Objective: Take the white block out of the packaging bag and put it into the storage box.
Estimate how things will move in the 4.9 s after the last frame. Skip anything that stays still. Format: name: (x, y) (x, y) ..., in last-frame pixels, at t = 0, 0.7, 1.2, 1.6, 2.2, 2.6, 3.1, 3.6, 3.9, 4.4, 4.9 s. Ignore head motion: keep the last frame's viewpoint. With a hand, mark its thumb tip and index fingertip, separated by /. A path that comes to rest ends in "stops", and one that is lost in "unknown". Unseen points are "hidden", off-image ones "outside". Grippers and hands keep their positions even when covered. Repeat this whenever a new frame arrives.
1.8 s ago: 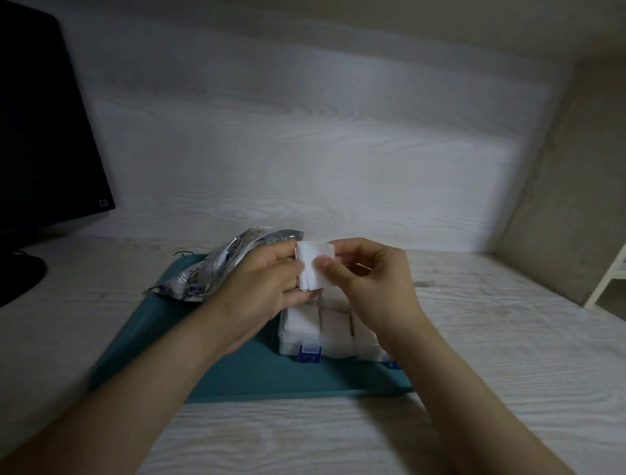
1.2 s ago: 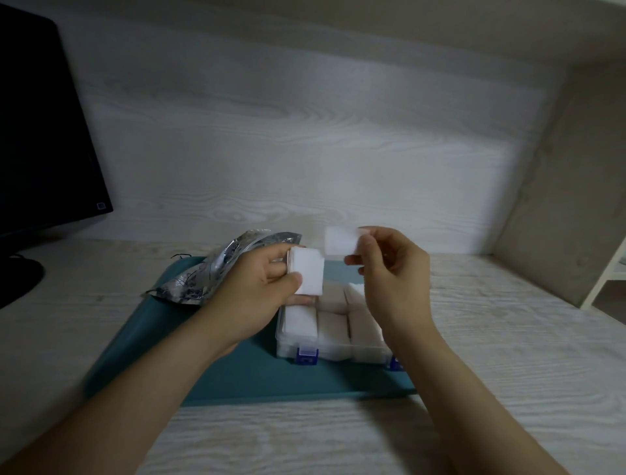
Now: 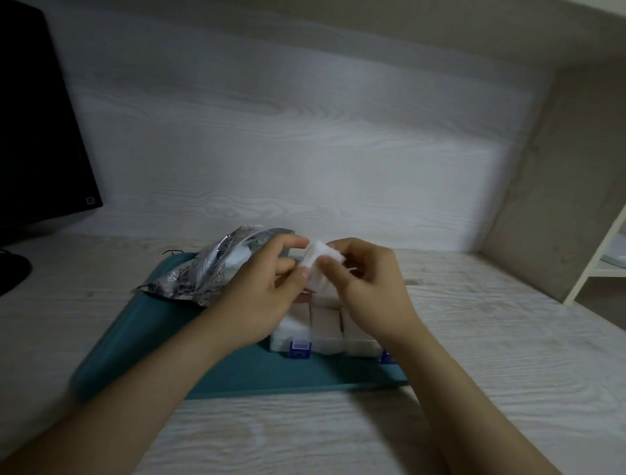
silver foil packaging bag: (217, 262) (217, 262) (217, 262) (217, 262) (217, 262) (217, 249) (179, 243) (180, 245) (183, 244) (179, 249) (192, 246)
neat stack of white pads: (319, 262) (316, 293) (318, 293) (318, 293) (319, 291) hidden hidden hidden hidden hidden hidden
left hand: (303, 269)/(310, 247) (287, 303)/(305, 306) (291, 304)/(312, 315) (298, 301)/(314, 314) (246, 256)/(231, 226) (215, 242)/(213, 249) (178, 227)/(178, 233) (196, 228)/(198, 230) (188, 229)/(192, 232) (182, 250)/(186, 230) (199, 253)/(222, 223)
right hand: (325, 259)/(319, 256) (324, 300)/(325, 298) (311, 300)/(321, 302) (329, 307)/(344, 321) (336, 282)/(335, 291) (292, 263)/(270, 249) (265, 259)/(242, 232) (233, 270)/(223, 236) (240, 271)/(225, 243) (228, 278)/(237, 268) (225, 279)/(232, 271)

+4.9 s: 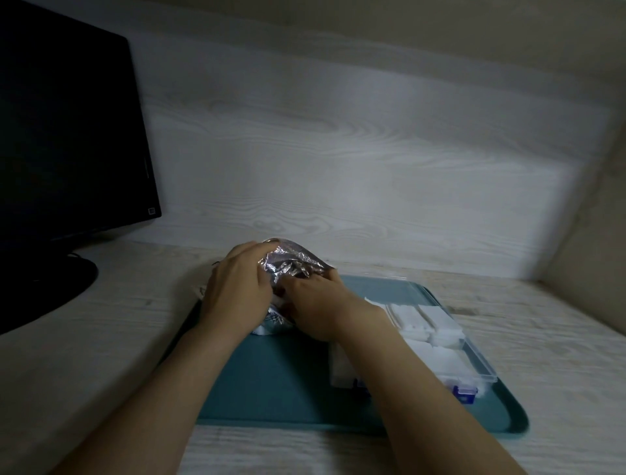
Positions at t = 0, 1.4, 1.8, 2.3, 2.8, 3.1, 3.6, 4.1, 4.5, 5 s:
silver foil packaging bag: (276, 274) (281, 273) (282, 272) (288, 282) (286, 271) (276, 268) (277, 265) (299, 267) (271, 278) (271, 278)
loose bunch of white pads: hidden hidden hidden (301, 254) (296, 265) (296, 261) (312, 257) (339, 259) (341, 268) (333, 273)
left hand: (253, 269)/(276, 240) (262, 277)/(278, 231) (261, 268)/(276, 235) (288, 250)/(287, 240) (274, 253)/(282, 256) (302, 285)/(284, 235) (282, 280)/(284, 242) (263, 257)/(288, 231) (343, 271)/(349, 262) (326, 259)/(333, 250)
right hand: (277, 297)/(281, 288) (289, 296)/(286, 289) (292, 291)/(290, 286) (312, 268)/(305, 256) (290, 277)/(283, 253) (310, 244)/(315, 244) (320, 254)/(322, 245) (344, 257)/(358, 244) (339, 272)/(350, 256) (341, 280)/(347, 263)

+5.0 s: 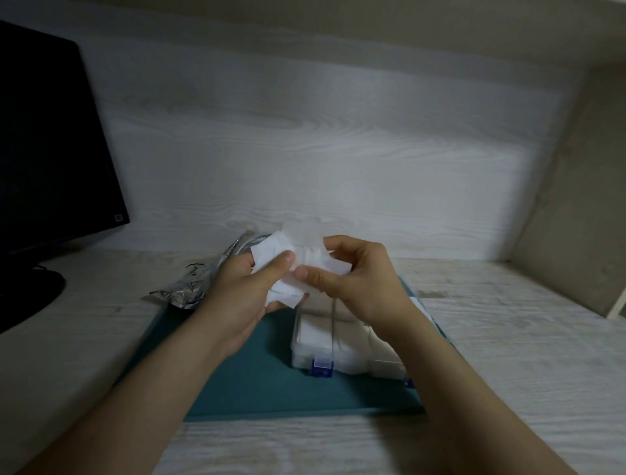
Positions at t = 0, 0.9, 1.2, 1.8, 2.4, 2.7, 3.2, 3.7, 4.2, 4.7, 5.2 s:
loose bunch of white pads: (296, 266) (284, 254) (297, 268) (297, 262) (294, 257) (293, 256) (296, 273) (290, 269) (291, 277) (291, 272) (295, 277)
small stack of white pads: hidden hidden hidden hidden hidden hidden hidden (332, 244) (324, 245) (318, 257) (312, 262)
left hand: (289, 253)/(296, 244) (277, 247)/(282, 240) (284, 253)/(304, 254) (284, 250)/(301, 266) (290, 266)/(299, 252) (286, 264)/(293, 250) (288, 279)/(301, 269) (285, 268)/(278, 232) (278, 273)/(304, 272) (298, 258)/(306, 268) (290, 246)/(301, 274)
right hand: (302, 272)/(308, 256) (326, 247)/(322, 239) (305, 263)/(319, 254) (281, 294)/(295, 266) (319, 263)/(317, 235) (334, 247)/(327, 251) (321, 248)/(316, 244) (344, 238)/(348, 225) (343, 242)/(337, 230) (317, 257)/(318, 229) (298, 278)/(304, 253)

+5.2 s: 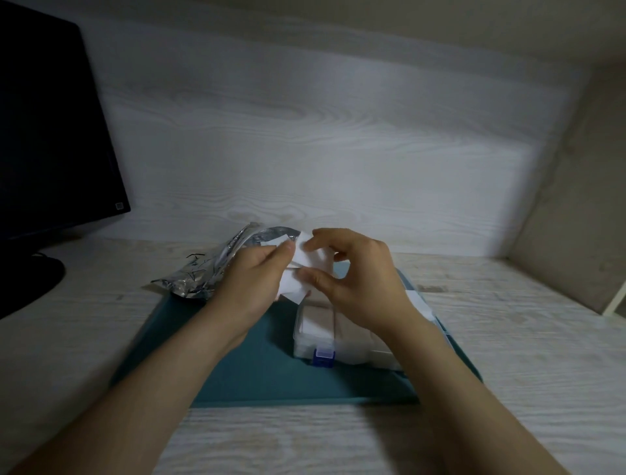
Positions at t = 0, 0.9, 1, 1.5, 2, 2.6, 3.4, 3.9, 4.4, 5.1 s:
loose bunch of white pads: (298, 267) (299, 276) (298, 276) (304, 275) (300, 283) (297, 281) (306, 260) (344, 278) (352, 284) (301, 257)
small stack of white pads: (315, 253) (321, 260) (322, 262) (321, 259) (314, 257) (316, 262) (348, 245) (389, 321) (392, 332) (387, 332)
left hand: (294, 236)/(303, 265) (294, 249)/(309, 261) (295, 249)/(311, 259) (300, 255)/(318, 268) (299, 260)/(324, 261) (297, 262)/(314, 270) (310, 276)/(325, 263) (341, 296)/(352, 284) (347, 298)/(359, 287) (301, 260)/(314, 252)
right hand: (301, 269)/(307, 244) (297, 270)/(307, 238) (298, 270)/(307, 241) (328, 257)/(319, 248) (325, 246)/(313, 242) (314, 283)/(300, 240) (365, 243)/(366, 223) (402, 307)/(394, 313) (392, 319)/(399, 346) (347, 244)/(347, 246)

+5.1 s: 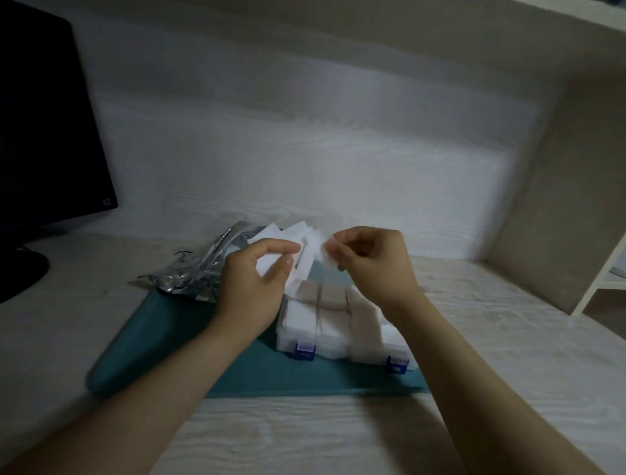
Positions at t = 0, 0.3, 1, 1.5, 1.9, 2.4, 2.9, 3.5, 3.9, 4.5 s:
loose bunch of white pads: (286, 255) (275, 254) (279, 269) (284, 275) (289, 279) (288, 283) (274, 253) (276, 250) (283, 259) (282, 260)
small stack of white pads: (321, 248) (310, 236) (297, 249) (303, 257) (304, 258) (304, 259) (309, 253) (321, 252) (317, 256) (313, 246)
left hand: (286, 258)/(298, 250) (285, 255)/(289, 243) (290, 249)/(296, 253) (291, 257)/(307, 264) (295, 253)/(309, 259) (288, 255)/(308, 261) (275, 254)/(288, 236) (267, 252)/(285, 244) (289, 254)/(295, 265) (294, 246)/(308, 243)
right hand: (331, 243)/(331, 245) (320, 234)/(319, 235) (308, 248)/(311, 250) (308, 256)/(314, 261) (307, 256)/(314, 248) (316, 255)/(313, 249) (319, 249)/(318, 252) (332, 242)/(322, 245) (331, 250)/(324, 243) (320, 251)/(314, 254)

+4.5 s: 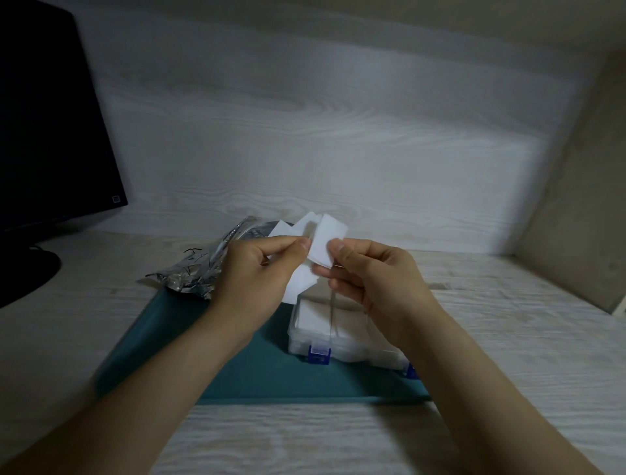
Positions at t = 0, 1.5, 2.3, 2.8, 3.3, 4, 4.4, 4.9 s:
loose bunch of white pads: (293, 257) (356, 264) (352, 271) (353, 272) (351, 270) (301, 259) (296, 259) (302, 266)
small stack of white pads: (327, 241) (416, 319) (411, 324) hidden hidden hidden hidden hidden
thin white pad: hidden hidden hidden hidden hidden (334, 242) (332, 260) (345, 247)
left hand: (306, 241)/(321, 238) (333, 293)/(367, 268) (335, 300)/(365, 275) (335, 300)/(365, 277) (335, 301)/(362, 275) (302, 264)/(304, 239) (309, 250)/(316, 252) (304, 253)/(310, 258)
right hand: (334, 246)/(327, 250) (433, 305)/(426, 301) (424, 310)/(400, 301) (377, 329)/(381, 341) (379, 327)/(393, 356) (357, 231)/(344, 241) (349, 246)/(340, 238) (366, 236)/(356, 236)

